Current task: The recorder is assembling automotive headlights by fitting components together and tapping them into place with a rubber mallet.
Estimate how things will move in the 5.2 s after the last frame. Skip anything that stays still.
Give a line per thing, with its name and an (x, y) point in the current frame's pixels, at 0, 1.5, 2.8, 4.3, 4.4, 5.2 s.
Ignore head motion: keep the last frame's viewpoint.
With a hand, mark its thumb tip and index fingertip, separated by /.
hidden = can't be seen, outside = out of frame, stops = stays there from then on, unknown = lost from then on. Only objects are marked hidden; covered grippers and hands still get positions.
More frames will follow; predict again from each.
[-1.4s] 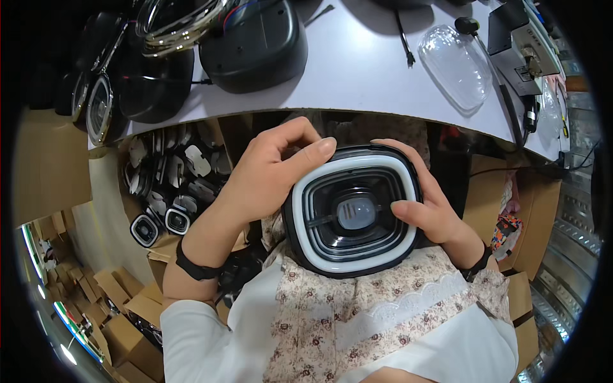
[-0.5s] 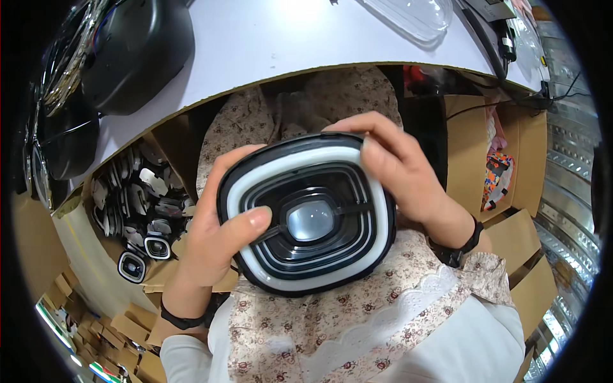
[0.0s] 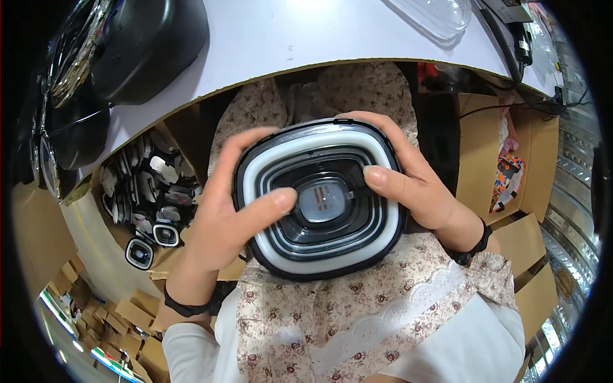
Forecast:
black headlight housing with white ring: (320, 199) hidden (296, 147) (289, 116) (292, 116) (299, 127)
clear plastic lens cover: (431, 13) outside (378, 4) (287, 108) (287, 111) (281, 129)
clear plastic lens cover: (431, 17) (431, 17) (378, 9) (355, 2) stops
right hand: (367, 173)/(342, 119) (434, 30)/outside (395, 45)/outside (344, 209)/(260, 23) (342, 210)/(249, 40) (328, 239)/(263, 77)

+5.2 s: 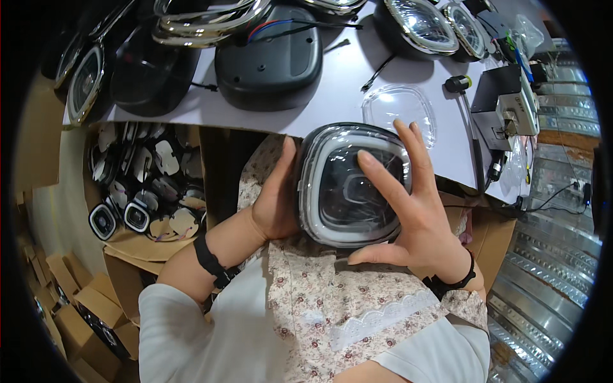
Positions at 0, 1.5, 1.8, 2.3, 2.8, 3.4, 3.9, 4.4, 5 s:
black headlight housing with white ring: (351, 186) (363, 124) (389, 137) (358, 152) (325, 178) (320, 198) (322, 201) (324, 206) (317, 200)
clear plastic lens cover: (355, 186) (362, 132) (396, 145) (363, 157) (330, 182) (324, 201) (325, 202) (327, 207) (319, 202)
chrome bezel ring: (211, 10) (211, 10) (211, 10) (204, 2) (288, 149) (309, 184) (306, 193) (307, 198) (303, 167)
left hand: (282, 134)/(348, 147) (363, 176)/(298, 70) outside/(188, 2) (148, 1)/(148, 8) (226, 90)/(224, 95) (270, 146)/(279, 105) (255, 133)/(271, 126) (268, 132)/(280, 137) (274, 119)/(277, 109)
right hand: (353, 256)/(366, 157) (396, 179)/(376, 128) (440, 181)/(395, 132) (413, 181)/(372, 142) (384, 194)/(336, 149) (372, 214)/(337, 178) (373, 217)/(337, 178) (378, 219)/(340, 181) (372, 210)/(334, 182)

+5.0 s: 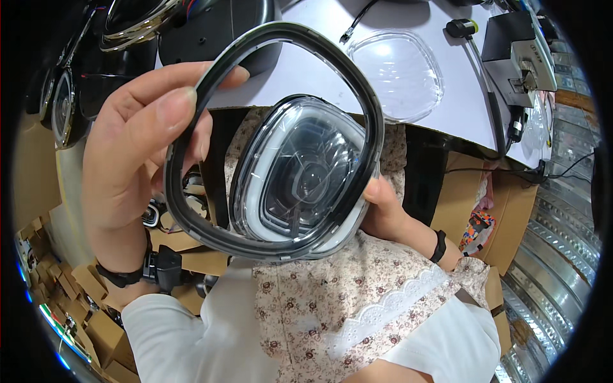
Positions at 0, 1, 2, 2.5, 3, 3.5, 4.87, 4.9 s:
black headlight housing with white ring: (302, 176) (309, 179) (322, 193) (324, 194) (319, 190) (319, 188) (324, 194) (324, 194)
clear plastic lens cover: (305, 178) (309, 179) (323, 192) (324, 194) (319, 190) (319, 188) (324, 194) (324, 194)
chrome bezel ring: (275, 142) (337, 195) (333, 204) (334, 203) (330, 199) (328, 197) (331, 205) (331, 205)
left hand: (178, 100)/(224, 82) (239, 148)/(278, 160) (291, 161)/(303, 134) (272, 156)/(291, 134) (266, 157)/(285, 136) (289, 190)/(284, 151) (305, 208)/(288, 149) (304, 211)/(288, 150)
right hand: (366, 184)/(324, 153) (363, 179)/(314, 134) (366, 200)/(354, 155) (396, 214)/(353, 158) (382, 201)/(352, 157) (372, 194)/(353, 160) (351, 232)/(353, 171) (351, 232)/(353, 170)

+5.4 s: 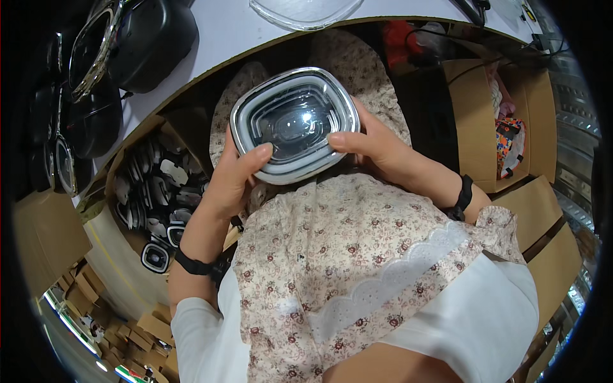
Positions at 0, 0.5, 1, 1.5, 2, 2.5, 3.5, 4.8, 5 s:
black headlight housing with white ring: (294, 125) (297, 130) (299, 135) (298, 139) (293, 135) (297, 135) (279, 120) (284, 131) (281, 125)
clear plastic lens cover: (294, 124) (297, 130) (300, 143) (304, 158) (301, 156) (307, 164) (278, 116) (284, 132) (281, 124)
chrome bezel ring: (294, 125) (297, 130) (300, 142) (302, 149) (296, 144) (303, 150) (279, 118) (284, 132) (281, 124)
left hand: (270, 147)/(259, 112) (274, 164)/(257, 114) (288, 195)/(243, 99) (278, 189)/(248, 114) (256, 168)/(249, 116) (282, 186)/(254, 107) (223, 112)/(265, 108) (258, 148)/(253, 119) (247, 134)/(262, 123)
right hand: (328, 140)/(322, 98) (332, 152)/(328, 88) (339, 182)/(332, 82) (367, 107)/(326, 79) (364, 109)/(325, 83) (375, 119)/(334, 88) (306, 87)/(301, 79) (310, 131)/(305, 82) (325, 112)/(308, 91)

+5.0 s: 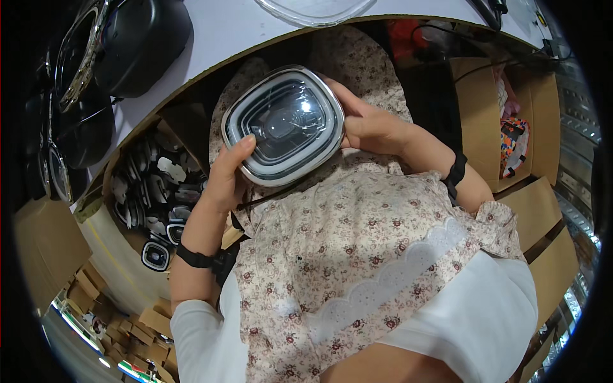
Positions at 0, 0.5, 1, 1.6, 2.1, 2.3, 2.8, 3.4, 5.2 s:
black headlight housing with white ring: (284, 126) (287, 123) (287, 132) (292, 136) (293, 135) (290, 137) (294, 143) (298, 149) (290, 158)
clear plastic lens cover: (284, 125) (287, 121) (287, 131) (292, 135) (293, 135) (290, 137) (294, 144) (301, 158) (306, 194)
chrome bezel ring: (284, 125) (287, 123) (287, 132) (292, 136) (293, 135) (290, 137) (294, 144) (300, 156) (299, 183)
left hand: (248, 137)/(263, 123) (249, 132)/(264, 125) (228, 125)/(251, 115) (240, 111)/(239, 98) (237, 113)/(238, 102) (229, 126)/(243, 108) (223, 120)/(249, 109) (245, 146)/(248, 117) (297, 217)/(276, 135)
right hand: (333, 117)/(311, 89) (333, 126)/(317, 84) (335, 140)/(320, 82) (331, 145)/(317, 80) (331, 148)/(322, 81) (330, 151)/(322, 81) (335, 169)/(327, 86) (343, 188)/(331, 90) (347, 172)/(311, 112)

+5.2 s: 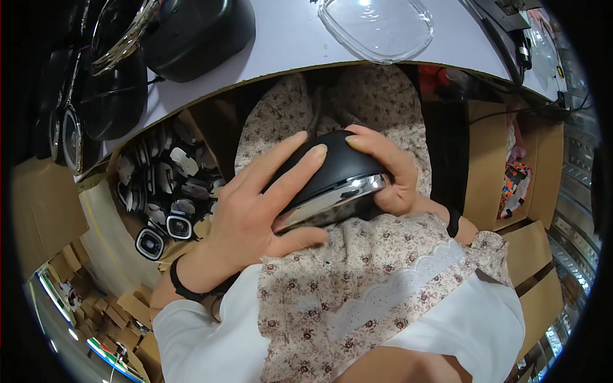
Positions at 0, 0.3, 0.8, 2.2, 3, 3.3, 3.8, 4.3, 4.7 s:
black headlight housing with white ring: (328, 177) (323, 171) (324, 170) (319, 173) (319, 155) (316, 161) (305, 175) (301, 183) (296, 182)
clear plastic lens cover: (337, 213) (337, 201) (338, 197) (332, 198) (316, 174) (327, 188) (317, 205) (313, 220) (305, 210)
chrome bezel ring: (332, 201) (331, 190) (337, 181) (323, 184) (318, 167) (320, 166) (309, 192) (307, 209) (300, 199)
left hand: (325, 232)/(319, 154) (319, 214)/(320, 171) (315, 209)/(321, 179) (326, 207)/(278, 128) (274, 182)/(261, 127) (315, 199)/(299, 124) (309, 211)/(291, 151) (306, 232)/(299, 179) (299, 222)/(295, 172)
right hand: (377, 198)/(349, 137) (370, 194)/(343, 130) (360, 188)/(340, 125) (361, 181)/(333, 149) (355, 161)/(341, 94) (332, 189)/(316, 108) (329, 198)/(308, 148) (329, 218)/(310, 170) (317, 207)/(304, 169)

